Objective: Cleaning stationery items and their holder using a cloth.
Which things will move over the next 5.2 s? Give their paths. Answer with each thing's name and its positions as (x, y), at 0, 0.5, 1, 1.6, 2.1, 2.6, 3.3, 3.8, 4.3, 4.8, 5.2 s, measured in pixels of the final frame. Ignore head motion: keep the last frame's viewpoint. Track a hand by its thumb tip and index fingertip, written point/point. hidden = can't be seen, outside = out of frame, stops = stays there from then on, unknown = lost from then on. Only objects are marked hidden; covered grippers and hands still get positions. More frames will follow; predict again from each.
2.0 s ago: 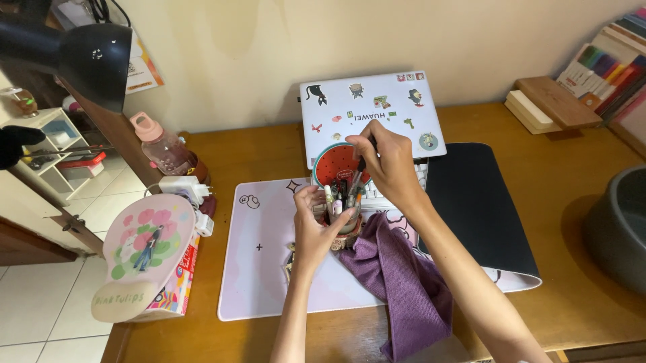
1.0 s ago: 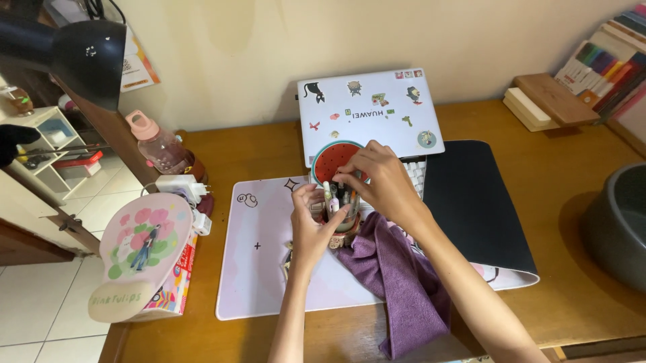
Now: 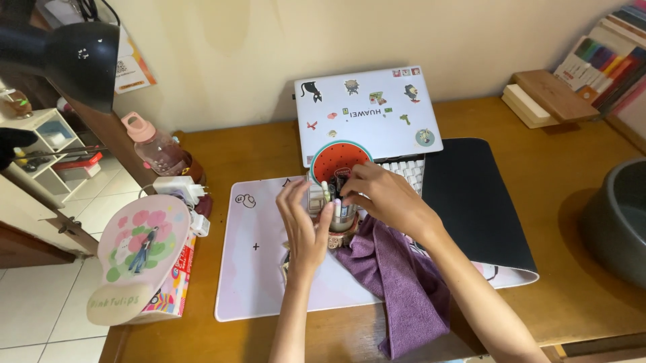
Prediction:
left hand: (328, 203)/(308, 181) (336, 204)/(340, 170) (345, 204)/(349, 172) (361, 207)/(343, 184) (357, 210)/(341, 186) (359, 212)/(348, 197) (358, 212)/(347, 191) (358, 212)/(349, 191) (361, 212)/(356, 191) stops
right hand: (349, 201)/(347, 199) (351, 202)/(346, 204) (355, 198)/(347, 200) (350, 195)/(345, 193) (346, 184)/(344, 177) (356, 189)/(349, 190) (355, 194)/(359, 197) stops

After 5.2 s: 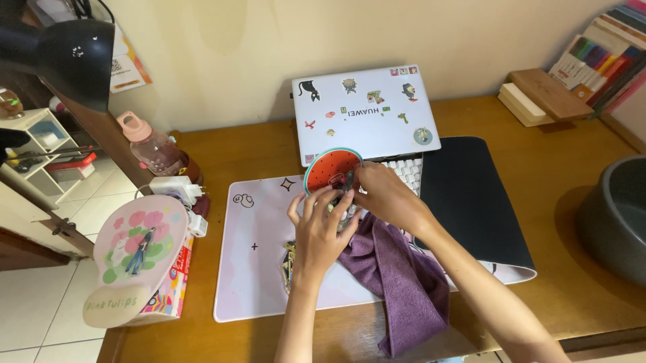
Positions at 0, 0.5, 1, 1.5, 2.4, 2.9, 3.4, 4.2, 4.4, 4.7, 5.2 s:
left hand: (358, 211)/(355, 192) (358, 208)/(347, 189) (355, 206)/(343, 194) (345, 203)/(338, 187) (344, 214)/(298, 180) (347, 216)/(317, 184) (342, 212)/(321, 186) (355, 224)/(322, 190) (350, 223)/(318, 186) (351, 225)/(300, 179) (335, 203)/(327, 189)
right hand: (349, 193)/(358, 197) (355, 178)/(361, 181) (351, 184)/(355, 184) (347, 185)/(350, 187) (340, 194)/(336, 187) (345, 202)/(332, 188) (357, 198)/(351, 183) (348, 189)/(344, 183) (348, 186)/(341, 179) (353, 175)/(350, 159) (351, 175)/(346, 169)

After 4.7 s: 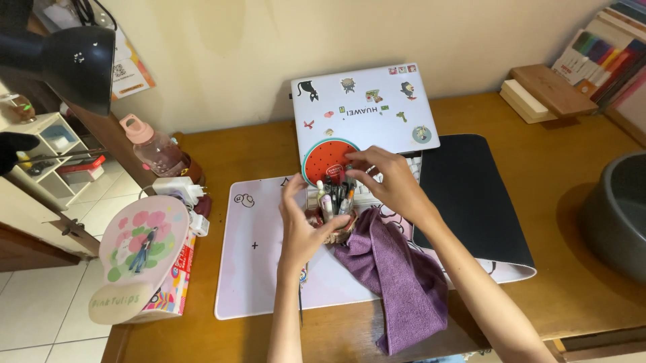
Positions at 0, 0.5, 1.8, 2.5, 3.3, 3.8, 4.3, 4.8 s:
left hand: (348, 223)/(298, 178) (331, 201)/(323, 187) (329, 199)/(329, 189) (341, 226)/(298, 184) (347, 228)/(324, 194) (352, 236)/(322, 200) (325, 227)/(304, 202) (312, 207)/(301, 190)
right hand: (349, 173)/(345, 158) (347, 173)/(341, 167) (344, 184)/(339, 169) (346, 206)/(342, 199) (353, 219)/(362, 179) (336, 225)/(337, 201) (336, 222)/(337, 196) (331, 229)/(336, 201)

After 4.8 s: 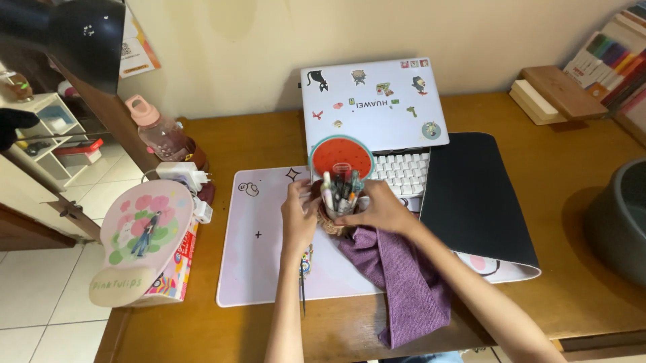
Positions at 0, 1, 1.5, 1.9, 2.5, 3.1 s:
thin black sticks with colorful ornaments: (305, 264) (305, 264) (305, 264) (305, 264) (305, 264) (291, 234)
left hand: (318, 200)/(307, 182) (350, 224)/(319, 180) (352, 225)/(323, 178) (354, 228)/(322, 180) (316, 203)/(293, 192) (302, 236)/(293, 249)
right hand: (338, 222)/(344, 194) (336, 220)/(342, 194) (342, 219)/(339, 193) (341, 220)/(337, 193) (371, 211)/(365, 186) (382, 217)/(398, 225)

